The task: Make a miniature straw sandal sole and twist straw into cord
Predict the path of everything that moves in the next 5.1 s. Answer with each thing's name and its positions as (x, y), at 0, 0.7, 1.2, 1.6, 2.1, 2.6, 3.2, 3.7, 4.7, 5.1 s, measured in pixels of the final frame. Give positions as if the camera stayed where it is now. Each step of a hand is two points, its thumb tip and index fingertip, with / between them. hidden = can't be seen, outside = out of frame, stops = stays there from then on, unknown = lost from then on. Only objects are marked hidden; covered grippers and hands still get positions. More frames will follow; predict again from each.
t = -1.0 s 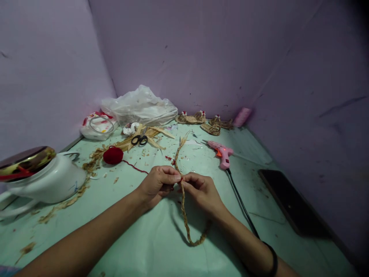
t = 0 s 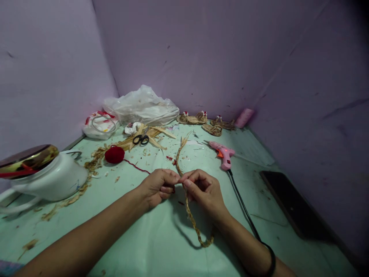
braided straw cord: (189, 212) (180, 214) (178, 214) (175, 216) (181, 218) (189, 213) (191, 215) (188, 212) (187, 212) (185, 214)
left hand: (179, 181)/(176, 179) (178, 185)/(176, 188) (177, 176)/(181, 178) (177, 182)/(181, 187) (177, 188)/(180, 192) (182, 185)/(181, 180) (177, 181)/(179, 187) (173, 180)/(178, 182) (179, 177)/(172, 188) (178, 178)/(171, 188)
right hand: (185, 180)/(189, 185) (181, 185)/(182, 182) (181, 182)/(181, 183) (180, 185)/(184, 183) (183, 189)/(190, 186) (182, 186)/(186, 185) (184, 183)/(183, 183) (184, 181)/(185, 180) (190, 172)/(191, 175) (190, 173)/(194, 181)

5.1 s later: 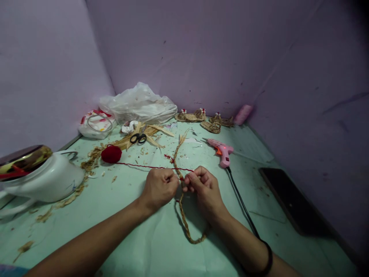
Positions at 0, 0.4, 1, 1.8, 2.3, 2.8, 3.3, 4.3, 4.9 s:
braided straw cord: (183, 214) (186, 213) (183, 216) (188, 212) (189, 212) (191, 210) (184, 175) stops
left hand: (175, 177)/(169, 188) (177, 179)/(175, 189) (182, 180)/(183, 184) (176, 179)/(179, 184) (178, 180)/(182, 184) (174, 177)/(175, 183) (176, 180)/(178, 186) (168, 176)/(173, 180) (177, 176)/(161, 180)
right hand: (187, 172)/(192, 180) (180, 177)/(185, 177) (178, 186)/(181, 184) (182, 182)/(182, 180) (183, 183)/(181, 186) (184, 178)/(182, 180) (180, 183)/(179, 185) (183, 186)/(184, 192) (183, 182)/(186, 192)

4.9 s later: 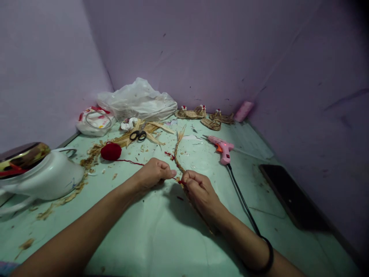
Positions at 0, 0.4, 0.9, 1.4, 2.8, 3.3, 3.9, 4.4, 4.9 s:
braided straw cord: (182, 171) (186, 205) (180, 173) (183, 169) (179, 162) (178, 159) (178, 153) (188, 168) (198, 176)
black-handled scissors: (140, 132) (140, 132) hidden hidden (141, 175) (148, 196) (151, 195) (151, 199) (156, 209)
left hand: (178, 173)/(162, 177) (178, 168)/(164, 175) (144, 140)/(147, 141) (147, 136)/(142, 131) (143, 184)/(152, 169) (136, 203)/(145, 204) (139, 206)/(153, 208) (140, 209)/(157, 207) (136, 216)/(161, 222)
right hand: (183, 179)/(187, 188) (184, 173)/(182, 178) (170, 187)/(171, 193) (182, 175)/(182, 184) (184, 182)/(181, 160) (183, 188)/(179, 157) (182, 196)/(176, 160) (182, 186)/(181, 190) (181, 209)/(176, 212)

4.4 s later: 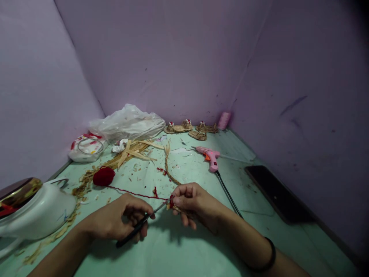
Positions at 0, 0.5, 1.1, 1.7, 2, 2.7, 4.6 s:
braided straw cord: (176, 182) (186, 188) (184, 186) (183, 187) (183, 188) (176, 183) (185, 184)
black-handled scissors: (145, 219) (151, 228) (156, 227) (157, 222) (157, 223) (133, 174) (110, 165)
left hand: (135, 231)/(152, 225) (131, 239)/(157, 241) (137, 242)/(158, 241) (156, 239)/(167, 235) (154, 237)/(167, 237) (142, 186)/(138, 175) (107, 173)/(106, 161)
right hand: (172, 200)/(172, 204) (174, 223)/(169, 227) (175, 220)/(170, 224) (172, 219)/(167, 221) (173, 217)/(169, 220) (178, 184)/(175, 178) (111, 246)/(93, 258)

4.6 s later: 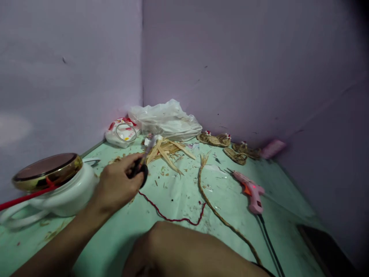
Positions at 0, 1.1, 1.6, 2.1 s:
red yarn ball: hidden (141, 173) outside hidden
black-handled scissors: (143, 160) (157, 164) stops
left hand: (142, 172)/(143, 156) (140, 175)/(141, 168) (117, 26)/outside unknown
right hand: outside (229, 240)/(219, 240) (226, 244)/(215, 247) unknown

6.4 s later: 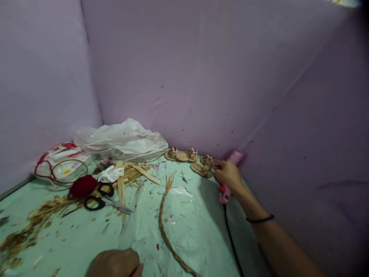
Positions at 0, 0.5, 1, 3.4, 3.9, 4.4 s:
braided straw cord: (172, 250) (172, 250) (172, 250) hidden hidden outside
right hand: (216, 170)/(213, 168) (209, 169)/(204, 166) (215, 165)/(210, 160) unknown

